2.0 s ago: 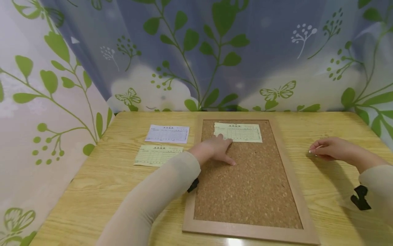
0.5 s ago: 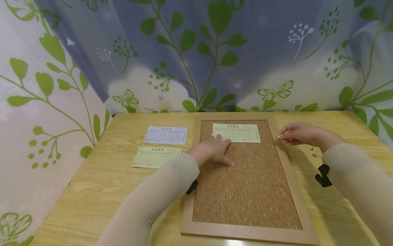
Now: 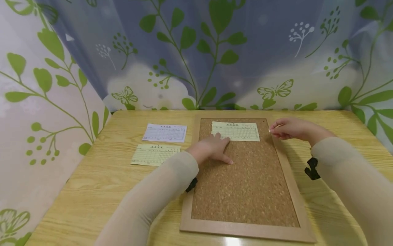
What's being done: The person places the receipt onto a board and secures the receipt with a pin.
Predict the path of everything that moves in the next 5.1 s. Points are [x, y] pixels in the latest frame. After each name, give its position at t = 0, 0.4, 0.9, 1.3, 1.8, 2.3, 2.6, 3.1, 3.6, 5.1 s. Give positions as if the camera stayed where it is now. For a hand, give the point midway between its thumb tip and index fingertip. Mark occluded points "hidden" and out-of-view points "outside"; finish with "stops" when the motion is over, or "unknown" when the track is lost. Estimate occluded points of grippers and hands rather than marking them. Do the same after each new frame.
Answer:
small metal thumbtack: [270, 131] [262, 128] [253, 125] [248, 121] [242, 123] [238, 123] [236, 124] stops
right hand: [266, 132] [259, 129] [250, 125] [246, 123] [241, 122] [237, 123] [235, 122] [234, 121] stops

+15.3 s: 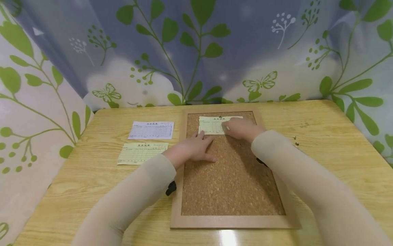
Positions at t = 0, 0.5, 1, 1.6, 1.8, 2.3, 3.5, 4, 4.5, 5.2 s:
left hand: [215, 146] [210, 148] [202, 148] [193, 148] [187, 148] [175, 148] [160, 150] [149, 148] [133, 147] [129, 153]
right hand: [222, 128] [217, 136] [211, 139] [196, 141] [191, 143] [183, 146] [171, 152] [171, 152] [173, 156] [173, 157]

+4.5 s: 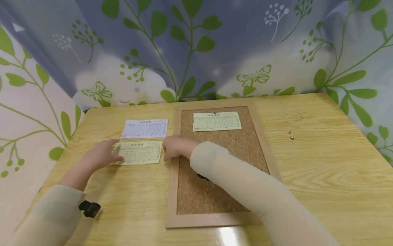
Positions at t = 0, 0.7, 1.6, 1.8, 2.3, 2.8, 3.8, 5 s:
yellow paper receipt: [137, 153] [136, 154] [137, 160] [137, 159] [135, 155] [134, 149] [141, 148] [157, 149]
left hand: [126, 147] [123, 153] [125, 154] [124, 155] [124, 150] [121, 147] [123, 154] [139, 153]
right hand: [167, 154] [167, 156] [167, 155] [166, 155] [164, 155] [160, 155] [169, 148] [185, 149]

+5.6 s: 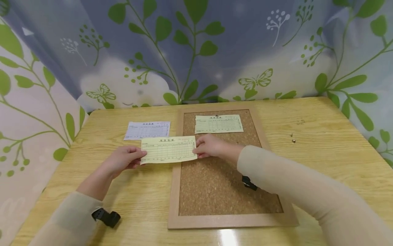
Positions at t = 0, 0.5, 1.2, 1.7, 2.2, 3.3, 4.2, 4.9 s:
yellow paper receipt: [169, 150] [171, 149] [177, 148] [185, 147] [194, 145] [209, 143] [217, 144] [220, 146]
left hand: [149, 154] [150, 153] [157, 152] [164, 151] [172, 149] [187, 147] [194, 142] [200, 150]
right hand: [193, 151] [195, 150] [203, 149] [210, 147] [218, 145] [230, 143] [237, 143] [240, 141]

